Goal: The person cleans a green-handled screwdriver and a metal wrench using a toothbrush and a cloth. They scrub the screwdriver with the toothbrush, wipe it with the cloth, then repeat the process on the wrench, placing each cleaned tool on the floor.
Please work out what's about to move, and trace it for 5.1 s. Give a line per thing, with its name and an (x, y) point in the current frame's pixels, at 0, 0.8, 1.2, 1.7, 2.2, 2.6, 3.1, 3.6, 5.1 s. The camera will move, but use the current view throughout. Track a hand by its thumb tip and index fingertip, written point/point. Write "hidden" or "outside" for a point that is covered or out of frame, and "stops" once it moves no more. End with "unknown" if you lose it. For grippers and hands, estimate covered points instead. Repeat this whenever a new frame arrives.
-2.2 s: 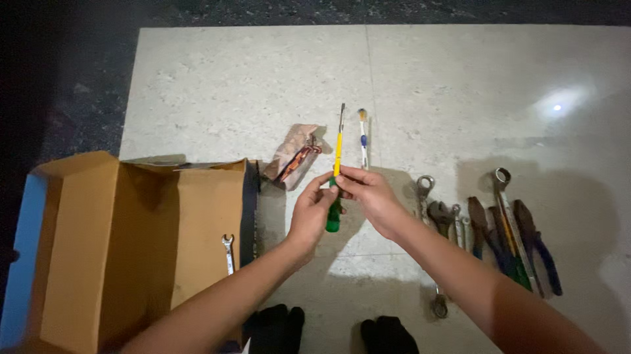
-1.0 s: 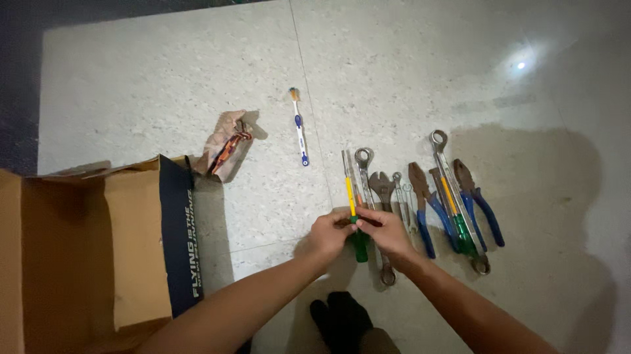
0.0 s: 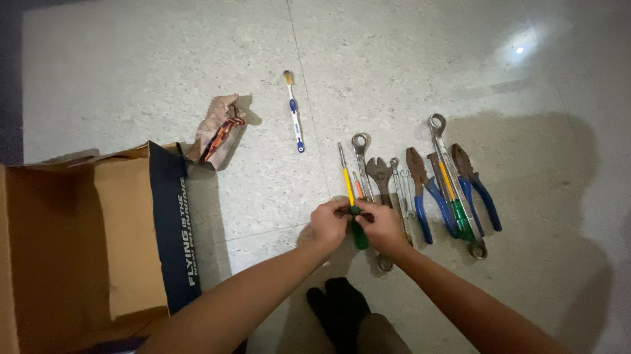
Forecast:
small silver open-ended wrench: (154, 266) (154, 266) (154, 266) (154, 266) (154, 266) (164, 262) (166, 256) (166, 252) (265, 155)
left hand: (347, 215)/(348, 202) (336, 216)/(346, 184) (307, 203)/(310, 163) (209, 198)/(197, 153) (129, 234)/(127, 199) (169, 247)/(163, 240) (167, 241)/(167, 239) (174, 242)/(170, 245) (265, 166)/(273, 159)
right hand: (357, 218)/(354, 199) (349, 216)/(365, 182) (327, 195)/(345, 153) (233, 194)/(239, 144) (171, 211)/(163, 198) (160, 219)/(153, 219) (173, 211)/(156, 215) (159, 219)/(140, 217) (286, 121)/(283, 125)

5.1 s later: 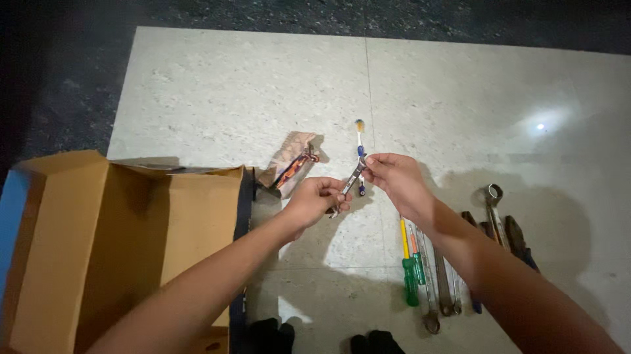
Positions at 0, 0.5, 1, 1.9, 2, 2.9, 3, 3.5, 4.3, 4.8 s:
white and blue toothbrush: (361, 156) (361, 156) (370, 176) (415, 203) (421, 205) (436, 238) (434, 237) (426, 241) (436, 233) (424, 242)
small silver open-ended wrench: (348, 187) (344, 188) (342, 185) (351, 191) (354, 192) (379, 206) (382, 207) (384, 208) (385, 204) (383, 201)
left hand: (342, 196)/(348, 191) (338, 198)/(344, 194) (340, 197)/(343, 195) (347, 202)/(355, 191) (351, 202)/(360, 192) (366, 214)/(378, 207) (366, 214)/(379, 208) (365, 210)/(380, 209) (366, 207)/(382, 207) (363, 205)/(381, 205)
right hand: (370, 160)/(364, 162) (382, 195)/(363, 174) (381, 199)/(371, 188) (413, 219)/(412, 204) (421, 223)/(421, 207) (440, 256)/(437, 235) (437, 259)/(435, 238) (431, 262)/(428, 237) (439, 259)/(437, 232) (429, 263)/(426, 235)

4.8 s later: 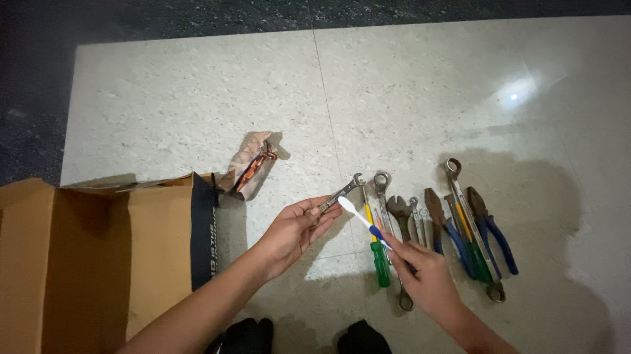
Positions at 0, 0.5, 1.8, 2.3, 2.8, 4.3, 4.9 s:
white and blue toothbrush: (378, 234) (389, 223) (381, 225) (378, 225) (382, 221) (374, 224) (368, 232)
left hand: (317, 204)/(337, 202) (317, 207)/(335, 204) (313, 209)/(331, 205) (314, 208)/(332, 204) (315, 212)/(332, 204) (316, 224)/(323, 201) (318, 218)/(329, 203)
right hand: (390, 253)/(385, 226) (401, 248)/(395, 222) (394, 247)/(387, 224) (394, 248)/(385, 224) (399, 246)/(391, 226) (390, 250)/(381, 223) (389, 253)/(372, 231)

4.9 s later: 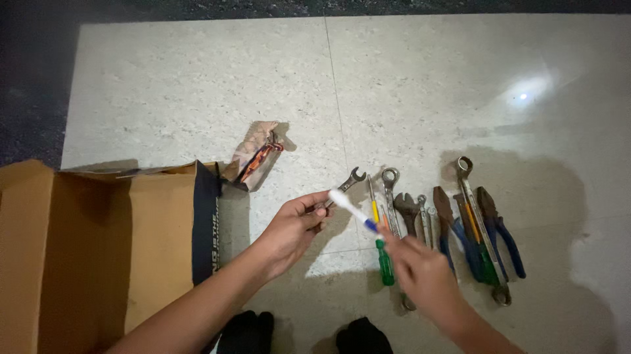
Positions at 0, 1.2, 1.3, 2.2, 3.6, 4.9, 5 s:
white and blue toothbrush: (374, 228) (378, 222) (367, 234) (391, 212) (381, 205) (387, 209) (387, 209)
small silver open-ended wrench: (337, 193) (340, 191) (339, 191) (341, 193) (334, 183) (340, 180) (341, 182)
left hand: (324, 212)/(335, 198) (330, 212)/(341, 189) (328, 210)/(341, 191) (327, 211)/(336, 201) (316, 204)/(326, 190) (321, 198)/(331, 184) (322, 200)/(333, 187)
right hand: (394, 251)/(378, 228) (400, 250)/(385, 222) (392, 253)/(376, 226) (409, 239)/(396, 216) (385, 228)/(383, 208) (394, 229)/(387, 215) (395, 231)/(389, 218)

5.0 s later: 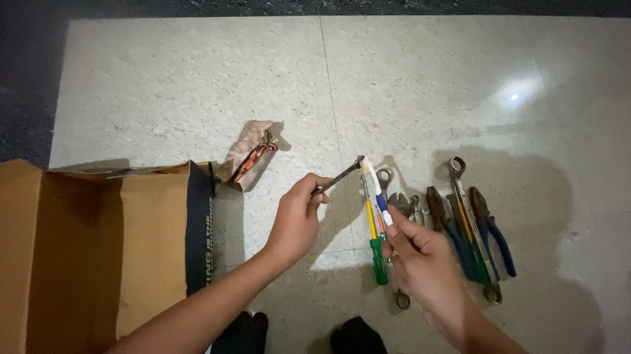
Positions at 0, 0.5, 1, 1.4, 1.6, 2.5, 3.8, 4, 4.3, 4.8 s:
white and blue toothbrush: (383, 206) (378, 206) (387, 201) (380, 206) (365, 220) (386, 201) (370, 219) (387, 200) (371, 221) (377, 209)
left hand: (318, 197)/(329, 184) (327, 192)/(336, 184) (325, 193)/(337, 185) (327, 196)/(339, 187) (325, 193)/(337, 185) (325, 191)/(336, 187) (329, 201)/(334, 185) (328, 201)/(336, 185) (325, 198)/(334, 180) (329, 197)/(340, 174)
right hand: (390, 228)/(385, 214) (382, 238)/(385, 206) (394, 230)/(394, 199) (389, 236)/(384, 206) (381, 245)/(373, 218) (401, 231)/(392, 201) (388, 238)/(375, 216) (401, 230)/(392, 206) (387, 245)/(376, 220) (394, 234)/(382, 208)

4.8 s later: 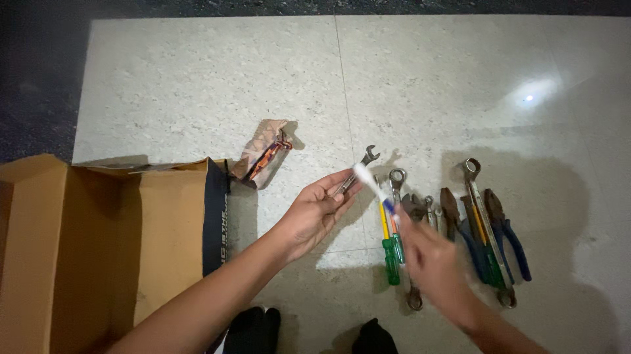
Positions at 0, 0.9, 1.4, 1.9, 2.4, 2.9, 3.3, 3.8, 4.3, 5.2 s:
white and blue toothbrush: (390, 208) (397, 198) (379, 218) (384, 203) (385, 202) (387, 205) (384, 210) (391, 203) (386, 199) (384, 206)
left hand: (343, 195)/(354, 172) (341, 204)/(355, 172) (339, 205)/(352, 170) (332, 197)/(345, 178) (333, 200)/(346, 181) (333, 202)/(348, 182) (333, 202)/(346, 181) (333, 200)/(343, 175) (327, 200)/(340, 177) (332, 199)/(346, 178)
right hand: (408, 234)/(396, 207) (416, 225)/(403, 203) (404, 241)/(383, 219) (408, 231)/(395, 210) (407, 233)/(396, 203) (404, 231)/(394, 202) (398, 240)/(392, 207) (394, 230)/(395, 203) (389, 226)/(390, 206) (400, 236)/(395, 204)

